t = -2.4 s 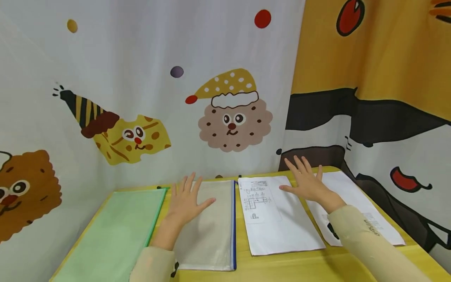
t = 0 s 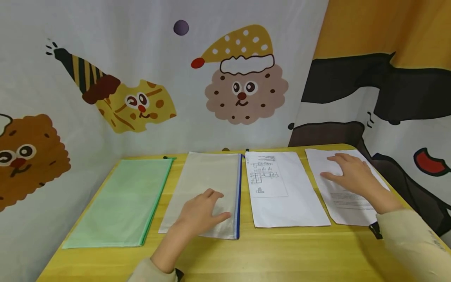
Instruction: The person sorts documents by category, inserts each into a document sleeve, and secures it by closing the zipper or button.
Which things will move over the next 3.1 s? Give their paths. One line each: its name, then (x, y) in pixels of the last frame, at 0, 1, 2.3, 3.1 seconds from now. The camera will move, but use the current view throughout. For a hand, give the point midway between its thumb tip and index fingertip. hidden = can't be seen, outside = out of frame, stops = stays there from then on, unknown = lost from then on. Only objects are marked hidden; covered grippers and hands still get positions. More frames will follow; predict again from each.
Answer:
left hand: (228, 206) (242, 201) (237, 206) (234, 208)
right hand: (327, 167) (346, 170) (369, 174) (380, 176)

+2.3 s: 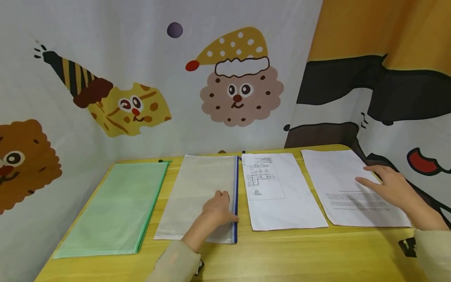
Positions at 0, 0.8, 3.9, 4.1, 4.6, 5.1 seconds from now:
white sheet with printed text: (348, 186) (348, 186) (355, 191) (362, 184) (362, 178) (351, 185)
left hand: (234, 209) (231, 211) (224, 212) stops
right hand: (364, 175) (375, 176) (399, 192) (405, 187) (404, 180) (390, 185)

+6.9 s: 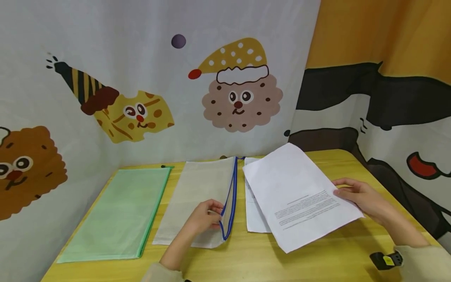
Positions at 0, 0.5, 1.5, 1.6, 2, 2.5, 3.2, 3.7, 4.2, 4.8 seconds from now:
white sheet with printed text: (297, 197) (290, 199) (268, 194) (265, 193) (260, 194) (256, 196) (251, 198) (248, 195) (245, 194) (243, 194)
right hand: (334, 188) (327, 189) (300, 189) (298, 189) (293, 191) (288, 193) (280, 195) (276, 199) (269, 202) (266, 204)

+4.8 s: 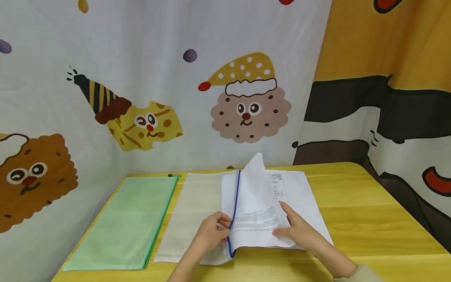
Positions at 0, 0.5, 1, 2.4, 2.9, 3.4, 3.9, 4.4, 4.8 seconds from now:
white sheet with printed text: (250, 205) (249, 205) (247, 203) (242, 206) (238, 206) (235, 207) (233, 207) (232, 206) (230, 206)
left hand: (230, 230) (230, 230) (229, 228) (229, 230) (227, 222) stops
right hand: (274, 216) (274, 216) (271, 215) (263, 216) (258, 216) (253, 216) (261, 200) (259, 201) (257, 202)

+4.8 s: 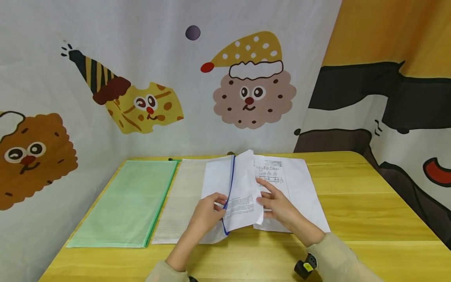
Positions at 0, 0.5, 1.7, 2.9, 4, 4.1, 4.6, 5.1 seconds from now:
translucent document sleeve with blue zipper: (198, 197) (198, 198) (201, 198) (203, 197) (204, 197) (204, 197) (206, 198) (209, 199)
white sheet with printed text: (230, 193) (227, 192) (220, 190) (215, 191) (212, 191) (212, 191) (211, 193) (210, 195)
left hand: (227, 206) (227, 207) (230, 208) (231, 208) (231, 207) (230, 207) (233, 209) (237, 209)
right hand: (258, 189) (256, 190) (251, 193) (247, 198) (242, 201) (243, 201) (241, 203) (240, 206)

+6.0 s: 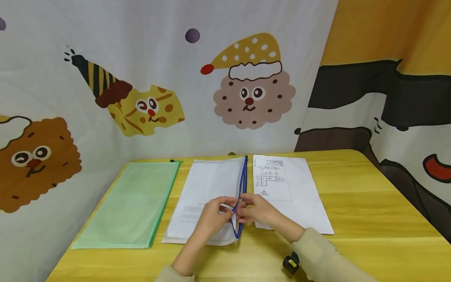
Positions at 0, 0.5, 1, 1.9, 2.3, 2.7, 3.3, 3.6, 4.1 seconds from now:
right hand: (238, 207) (241, 201) (242, 200) (244, 200) (248, 196) (252, 192) (256, 185) (256, 179) (253, 163)

